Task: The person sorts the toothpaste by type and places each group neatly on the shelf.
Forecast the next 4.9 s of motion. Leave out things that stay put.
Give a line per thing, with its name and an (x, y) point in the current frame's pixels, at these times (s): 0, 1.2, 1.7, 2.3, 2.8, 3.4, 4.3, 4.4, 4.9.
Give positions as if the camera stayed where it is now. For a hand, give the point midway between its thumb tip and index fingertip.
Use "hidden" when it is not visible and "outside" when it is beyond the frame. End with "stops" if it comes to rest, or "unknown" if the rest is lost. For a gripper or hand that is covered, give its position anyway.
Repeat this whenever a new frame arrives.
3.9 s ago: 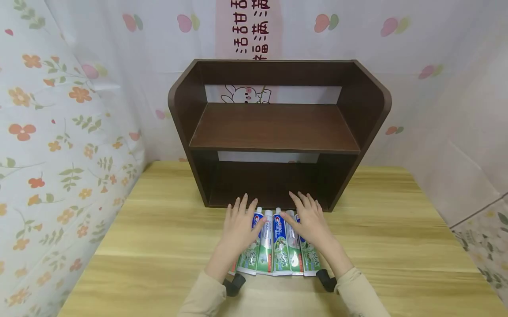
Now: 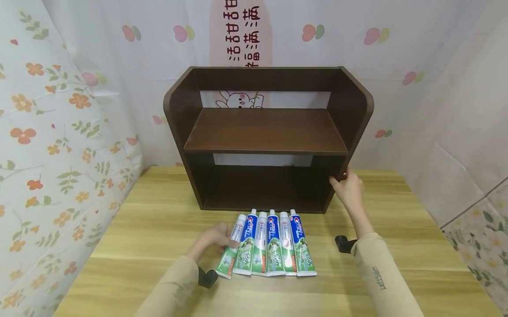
silver and green toothpaste tube: (233, 247) (274, 217) (293, 201) (300, 193) (299, 193) (303, 191) stops
left hand: (236, 246) (276, 220) (294, 202) (299, 189) (298, 189) (299, 190) (280, 193) (275, 194) (261, 198)

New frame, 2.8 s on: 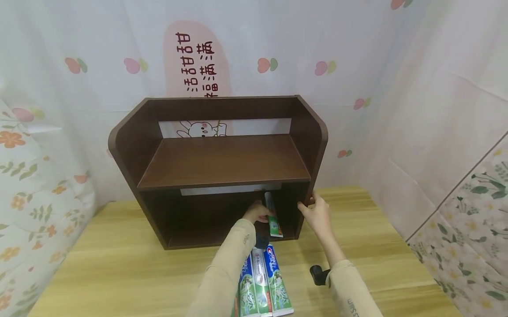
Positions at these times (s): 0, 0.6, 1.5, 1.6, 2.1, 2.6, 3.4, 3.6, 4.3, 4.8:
left hand: (272, 210) (271, 213) (252, 217) (247, 219) (232, 225) (226, 229) (212, 243) (211, 248) (215, 265) (221, 277)

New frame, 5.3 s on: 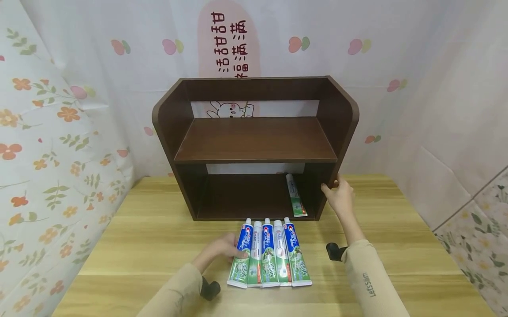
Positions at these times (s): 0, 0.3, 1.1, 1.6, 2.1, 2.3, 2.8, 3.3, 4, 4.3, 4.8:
blue and green Crest toothpaste tube: (242, 254) (242, 254) (248, 249) (252, 243) (254, 239) (256, 236) (259, 230) (264, 224) (274, 218) (278, 213) (283, 202)
left hand: (247, 256) (247, 257) (254, 254) (256, 247) (260, 242) (261, 238) (262, 232) (266, 224) (276, 217) (280, 213) (286, 203)

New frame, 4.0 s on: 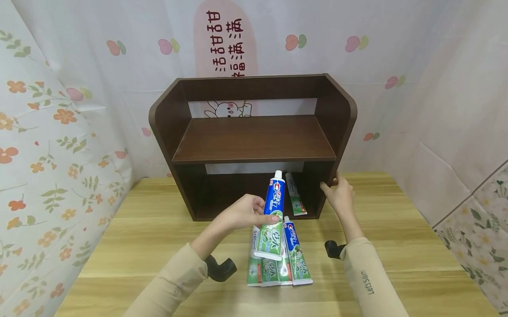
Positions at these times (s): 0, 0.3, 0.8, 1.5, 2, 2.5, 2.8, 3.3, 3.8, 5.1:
blue and green Crest toothpaste tube: (273, 217) (277, 213) (281, 201) (291, 179) (300, 162) (301, 139) (304, 133) stops
left hand: (275, 216) (279, 213) (285, 202) (296, 182) (305, 164) (304, 139) (305, 132) (308, 130) (307, 130) (297, 155)

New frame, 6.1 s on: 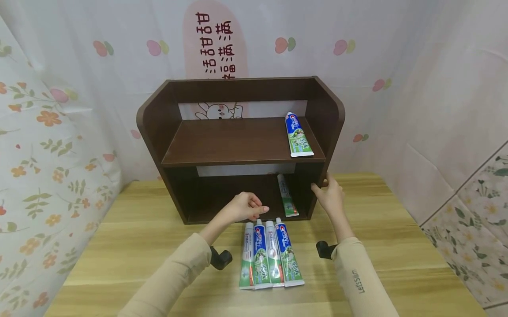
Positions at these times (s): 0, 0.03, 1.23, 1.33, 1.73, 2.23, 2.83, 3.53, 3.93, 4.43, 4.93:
silver and green toothpaste tube: (248, 255) (248, 255) (247, 255) (247, 255) (246, 256) (247, 257) (245, 246) (250, 228) (251, 217) (253, 207) (251, 199)
left hand: (266, 209) (266, 210) (252, 251) (253, 254) (253, 259) (251, 262) (250, 250) (254, 231) (253, 219) (256, 207) (253, 197)

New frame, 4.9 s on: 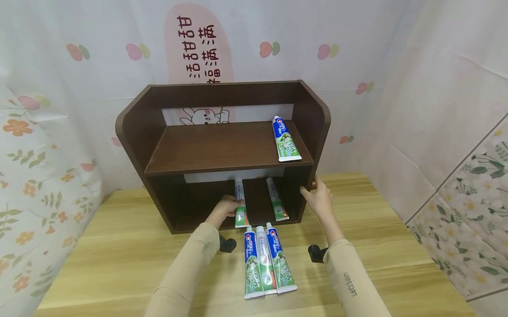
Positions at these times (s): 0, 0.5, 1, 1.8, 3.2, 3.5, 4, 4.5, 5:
left hand: (243, 201) (244, 201) (243, 203) (234, 204) (257, 260) (258, 258) (258, 258) (257, 265) (255, 260)

